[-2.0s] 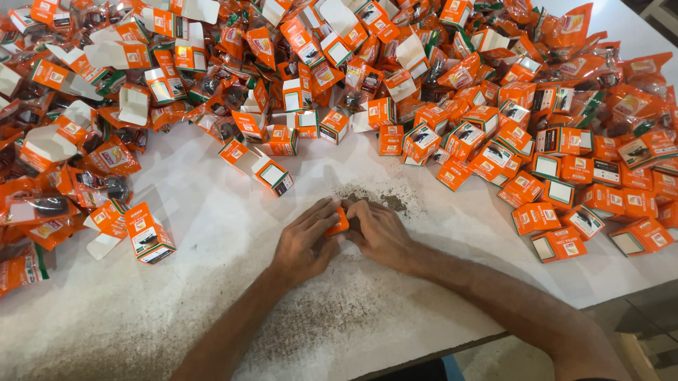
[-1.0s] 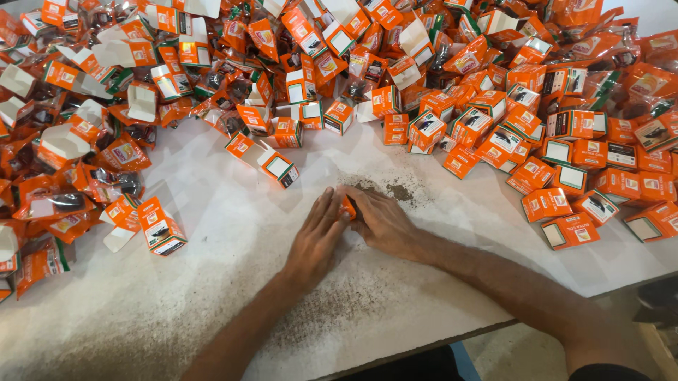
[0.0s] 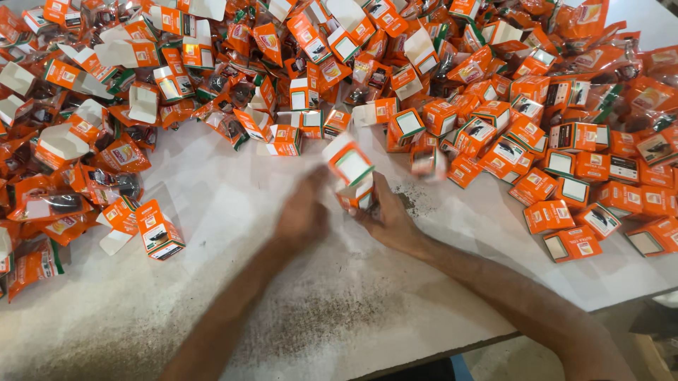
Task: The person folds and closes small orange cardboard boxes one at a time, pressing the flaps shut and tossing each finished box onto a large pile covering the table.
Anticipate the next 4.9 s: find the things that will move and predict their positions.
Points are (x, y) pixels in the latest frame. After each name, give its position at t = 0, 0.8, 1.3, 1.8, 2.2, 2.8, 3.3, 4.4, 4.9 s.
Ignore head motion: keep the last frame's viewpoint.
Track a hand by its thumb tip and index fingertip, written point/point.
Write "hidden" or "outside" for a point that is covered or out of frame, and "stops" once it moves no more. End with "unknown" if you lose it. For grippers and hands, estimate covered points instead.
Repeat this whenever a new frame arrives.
small orange cardboard box: (358, 193) (339, 203) (336, 207) (335, 210) (336, 208) (340, 206) (343, 207) hidden (442, 81)
small orange cardboard box: hidden (273, 125) (273, 125) (273, 125) (273, 125) (273, 125) (273, 125) (265, 118) (350, 201)
orange and green plastic pouch: (226, 124) (234, 154) (335, 205) (334, 208) (334, 205) hidden hidden hidden hidden
left hand: (320, 205)/(320, 171) (241, 158)/(232, 142) (335, 222)/(336, 197) (329, 207)/(305, 182) (324, 216)/(334, 199) (338, 220)/(339, 200) (333, 221)/(333, 212) (273, 114)/(251, 103) (314, 161)/(320, 143)
right hand: (351, 211)/(361, 178) (348, 222)/(349, 188) (349, 226)/(344, 193) (344, 228)/(345, 191) (353, 223)/(340, 200) (347, 219)/(352, 194) (346, 221)/(346, 199) (349, 207)/(355, 172) (349, 223)/(351, 185)

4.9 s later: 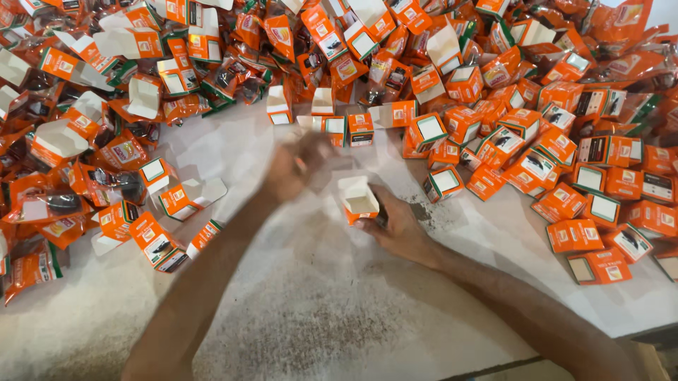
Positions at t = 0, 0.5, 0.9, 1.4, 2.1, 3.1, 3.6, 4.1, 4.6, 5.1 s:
small orange cardboard box: (359, 203) (356, 209) (346, 207) (347, 212) (343, 208) (346, 214) (352, 213) (349, 214) (342, 219) (500, 95)
orange and green plastic pouch: (251, 87) (248, 95) (283, 172) (352, 214) (345, 205) hidden hidden hidden hidden hidden
left hand: (322, 160)/(329, 142) (257, 108)/(244, 80) (282, 184)/(268, 166) (342, 232)/(346, 207) (339, 203)/(338, 196) (343, 202)/(343, 199) (347, 227)/(347, 210) (344, 228)/(344, 216) (333, 238)/(341, 224) (373, 206)/(337, 148)
right hand: (356, 226)/(360, 186) (355, 228)/(362, 188) (348, 229)/(351, 194) (348, 230)/(348, 195) (351, 232)/(357, 187) (359, 232)/(349, 199) (358, 230)/(370, 199) (354, 230)/(366, 202) (340, 241)/(332, 193) (451, 213)/(489, 167)

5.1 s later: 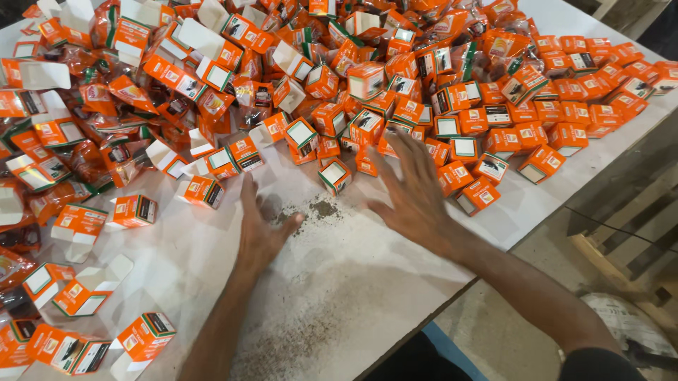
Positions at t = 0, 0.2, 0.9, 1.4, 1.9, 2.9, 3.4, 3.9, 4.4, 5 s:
small orange cardboard box: (335, 176) (336, 176) (426, 165) (429, 162) hidden hidden hidden hidden hidden hidden
small orange cardboard box: (203, 192) (203, 192) (203, 192) (203, 192) (275, 210) (265, 231) (258, 233) (259, 234) (261, 236) (267, 235)
orange and green plastic pouch: hidden hidden hidden hidden hidden (234, 226) (269, 228) hidden hidden hidden
left hand: (302, 217)/(248, 176) (335, 181)/(270, 129) (419, 140)/(361, 109) (271, 176)/(232, 157) (245, 228)/(220, 182) (244, 246)/(221, 234) (266, 234)/(256, 220) (258, 223)/(259, 218) (263, 229)/(263, 219) (272, 244)/(268, 234)
right hand: (367, 197)/(378, 145) (417, 228)/(446, 169) (439, 180)/(503, 114) (429, 194)/(482, 155) (280, 227)/(278, 189) (282, 248)/(274, 216) (277, 252)/(260, 219) (282, 244)/(266, 217) (277, 246)/(271, 222) (277, 245)/(271, 220)

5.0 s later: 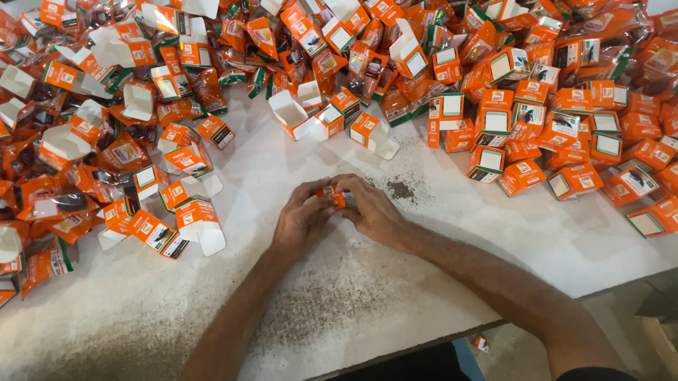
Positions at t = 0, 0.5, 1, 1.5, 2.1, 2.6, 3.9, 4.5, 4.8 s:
small orange cardboard box: (366, 130) (366, 130) (393, 123) (338, 194) (333, 200) (339, 197) (330, 197) (335, 200) (337, 198)
orange and green plastic pouch: hidden hidden hidden hidden (272, 160) (325, 193) (324, 195) hidden hidden
left hand: (331, 210)/(332, 199) (333, 211)/(324, 187) (311, 188)/(299, 166) (235, 111)/(193, 75) (276, 167)/(264, 143) (325, 210)/(320, 197) (330, 193)/(332, 180) (326, 201)/(332, 187) (334, 208)/(332, 195)
right hand: (336, 212)/(339, 187) (414, 137)/(405, 116) (404, 141)/(382, 115) (339, 209)/(345, 179) (337, 218)/(332, 185) (336, 224)/(334, 195) (339, 217)/(335, 189) (337, 217)/(342, 191) (341, 214)/(348, 184)

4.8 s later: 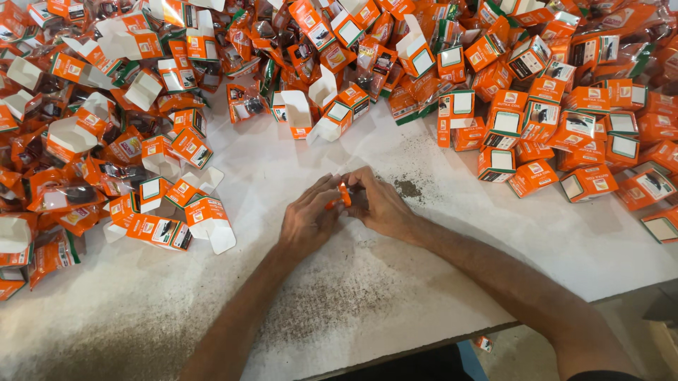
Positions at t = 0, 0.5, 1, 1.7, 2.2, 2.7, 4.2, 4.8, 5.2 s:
small orange cardboard box: hidden hidden hidden hidden hidden hidden hidden (335, 129) (378, 195)
left hand: (339, 205)/(337, 192) (328, 220)/(334, 204) (297, 165)/(270, 139) (276, 158)/(249, 147) (375, 213)/(363, 198) (371, 203)/(364, 198) (242, 125)/(208, 97) (284, 154)/(253, 123) (303, 161)/(310, 137)
right hand: (346, 211)/(353, 181) (338, 218)/(329, 179) (439, 82)/(462, 36) (247, 30)/(256, 8) (253, 85)/(271, 76) unknown

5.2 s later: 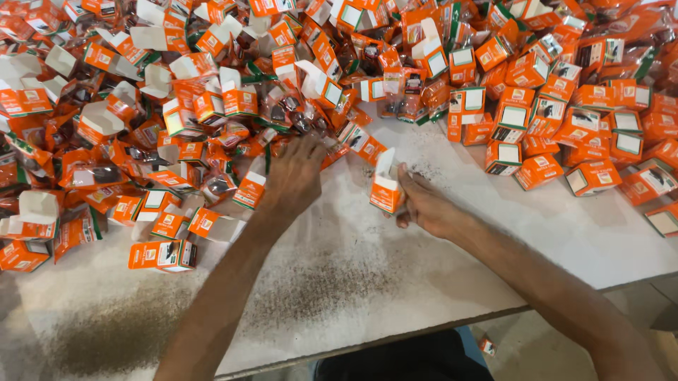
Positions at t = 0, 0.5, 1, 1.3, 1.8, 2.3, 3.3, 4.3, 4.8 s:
small orange cardboard box: (386, 190) (377, 216) (367, 211) (365, 213) (356, 218) (352, 221) (357, 224) hidden hidden
small orange cardboard box: (360, 142) (360, 142) (360, 142) (360, 142) (360, 142) (360, 142) (360, 142) (381, 141) (376, 204)
orange and green plastic pouch: (326, 151) (324, 156) (370, 218) (364, 216) (357, 221) (351, 221) hidden hidden hidden
left hand: (315, 155)/(322, 131) (319, 175)/(326, 143) (360, 228)/(362, 207) (358, 222)/(360, 200) (353, 228)/(353, 208) (352, 222)/(345, 207) (354, 238)/(358, 214) (377, 164)/(386, 142) (284, 184)/(301, 154)
right hand: (398, 168)/(379, 179) (367, 244)/(375, 200) (363, 234)/(371, 199) (361, 238)/(363, 195) (364, 246)/(365, 206) (362, 245)/(361, 203) (365, 240)/(373, 215) (419, 200)/(413, 159) (369, 230)/(378, 184)

